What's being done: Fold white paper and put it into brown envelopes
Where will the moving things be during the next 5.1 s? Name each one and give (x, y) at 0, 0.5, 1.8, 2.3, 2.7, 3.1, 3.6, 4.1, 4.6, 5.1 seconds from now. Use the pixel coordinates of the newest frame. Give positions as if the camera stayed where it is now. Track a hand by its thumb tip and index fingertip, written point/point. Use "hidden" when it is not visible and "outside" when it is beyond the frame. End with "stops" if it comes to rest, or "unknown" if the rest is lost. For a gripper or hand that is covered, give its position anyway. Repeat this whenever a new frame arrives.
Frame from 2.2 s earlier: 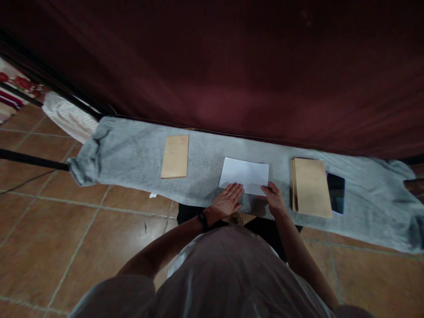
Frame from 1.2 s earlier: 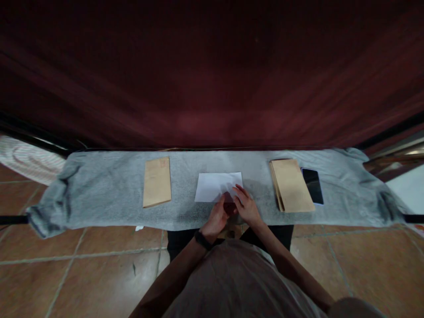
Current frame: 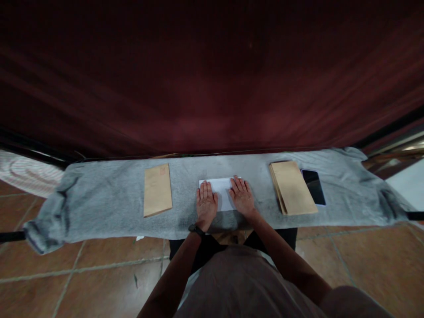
white sheet of paper: (221, 194) (221, 194) (224, 196) (229, 189) (231, 193) (230, 193) (229, 188) stops
left hand: (214, 195)/(209, 182) (207, 198)/(199, 187) (211, 199)/(204, 188) (233, 219)/(231, 198) (223, 216)/(230, 208) (223, 216)/(226, 212) (217, 198)/(218, 199) (216, 188)/(214, 191) (215, 184)/(212, 186) (215, 183)/(211, 183)
right hand: (231, 191)/(231, 180) (232, 185)/(232, 175) (235, 182)/(233, 181) (246, 189)/(246, 193) (252, 199)/(251, 195) (248, 213)/(243, 210) (245, 193)/(245, 197) (241, 185)/(242, 186) (240, 180)/(242, 178) (227, 191)/(228, 181)

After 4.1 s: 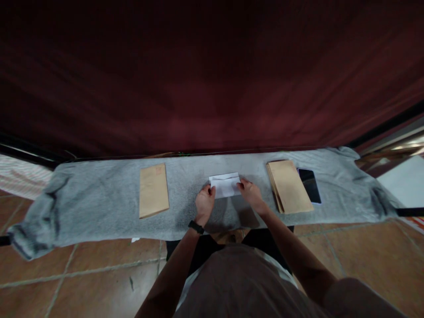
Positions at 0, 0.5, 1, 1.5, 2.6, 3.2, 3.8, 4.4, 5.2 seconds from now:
left hand: (213, 188)/(212, 191) (212, 183)/(209, 186) (212, 183)/(209, 183) (215, 184)/(213, 182) (220, 196)/(217, 184) (220, 197)/(217, 185) (229, 188)/(223, 177) (223, 192)/(215, 179) (218, 193)/(216, 180)
right hand: (238, 185)/(239, 185) (237, 180)/(240, 177) (225, 191)/(225, 180) (225, 192)/(225, 180) (239, 189)/(239, 178) (228, 192)/(226, 182) (231, 191)/(229, 180) (235, 190)/(234, 179) (220, 192)/(218, 184)

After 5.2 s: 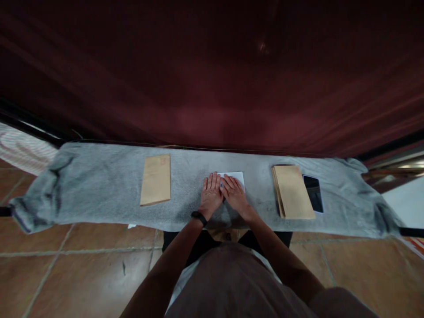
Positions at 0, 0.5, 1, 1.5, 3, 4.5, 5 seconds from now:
left hand: (220, 190)/(219, 177) (227, 190)/(219, 176) (231, 194)/(229, 180) (230, 201)/(225, 186) (237, 203)/(235, 188) (235, 189)/(232, 178) (227, 192)/(222, 180)
right hand: (222, 189)/(221, 181) (231, 186)/(231, 176) (234, 186)/(234, 176) (234, 186)/(234, 175) (237, 203)/(235, 189) (235, 189)/(233, 178) (233, 188)/(233, 177)

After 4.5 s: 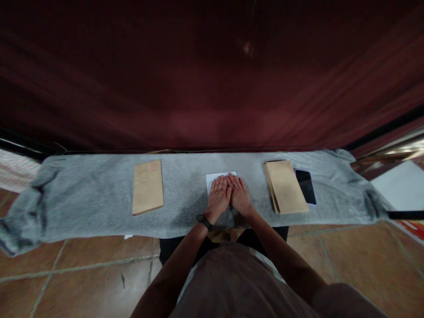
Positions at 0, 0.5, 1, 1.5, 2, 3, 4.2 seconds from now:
left hand: (228, 189)/(225, 179) (221, 193)/(215, 181) (220, 201)/(220, 189) (218, 203)/(214, 190) (224, 207)/(225, 193) (210, 192)/(207, 184) (213, 198)/(214, 184)
right hand: (229, 190)/(226, 179) (227, 188)/(227, 178) (221, 196)/(219, 186) (230, 196)/(231, 184) (227, 202)/(224, 191) (232, 200)/(232, 188) (235, 207)/(229, 202)

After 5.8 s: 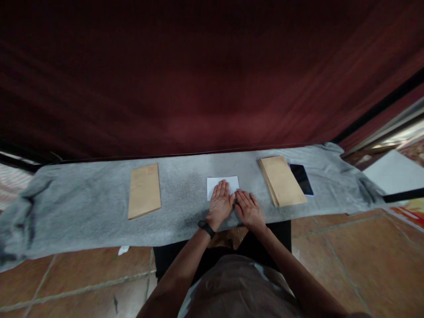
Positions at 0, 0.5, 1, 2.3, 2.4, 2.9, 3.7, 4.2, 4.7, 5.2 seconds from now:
left hand: (232, 196)/(229, 183) (220, 197)/(217, 184) (221, 196)/(217, 184) (231, 198)/(230, 186) (231, 197)/(231, 186) (226, 193)/(225, 182) (220, 204)/(222, 190) (224, 211)/(225, 199) (226, 213)/(226, 198) (228, 209)/(228, 197)
right hand: (237, 206)/(235, 193) (228, 200)/(224, 189) (234, 191)/(233, 182) (238, 192)/(235, 181) (238, 192)/(235, 182) (238, 192)/(235, 182) (225, 209)/(222, 198) (226, 206)/(223, 195) (229, 194)/(227, 183) (237, 209)/(233, 197)

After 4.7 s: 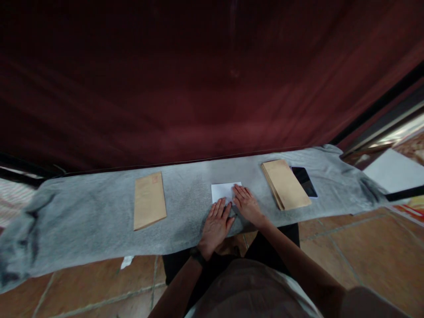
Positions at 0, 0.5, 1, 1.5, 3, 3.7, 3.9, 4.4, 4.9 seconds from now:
left hand: (233, 219)/(231, 204) (234, 215)/(233, 203) (245, 201)/(243, 191) (240, 213)/(235, 197) (240, 200)/(238, 190) (231, 205)/(223, 191) (230, 213)/(226, 198) (227, 218)/(224, 205) (227, 217)/(223, 205)
right hand: (235, 199)/(232, 189) (243, 214)/(238, 203) (243, 215)/(238, 205) (243, 213)/(238, 203) (238, 211)/(235, 199) (237, 210)/(234, 199) (237, 211)/(235, 199) (225, 207)/(220, 201) (232, 201)/(230, 191)

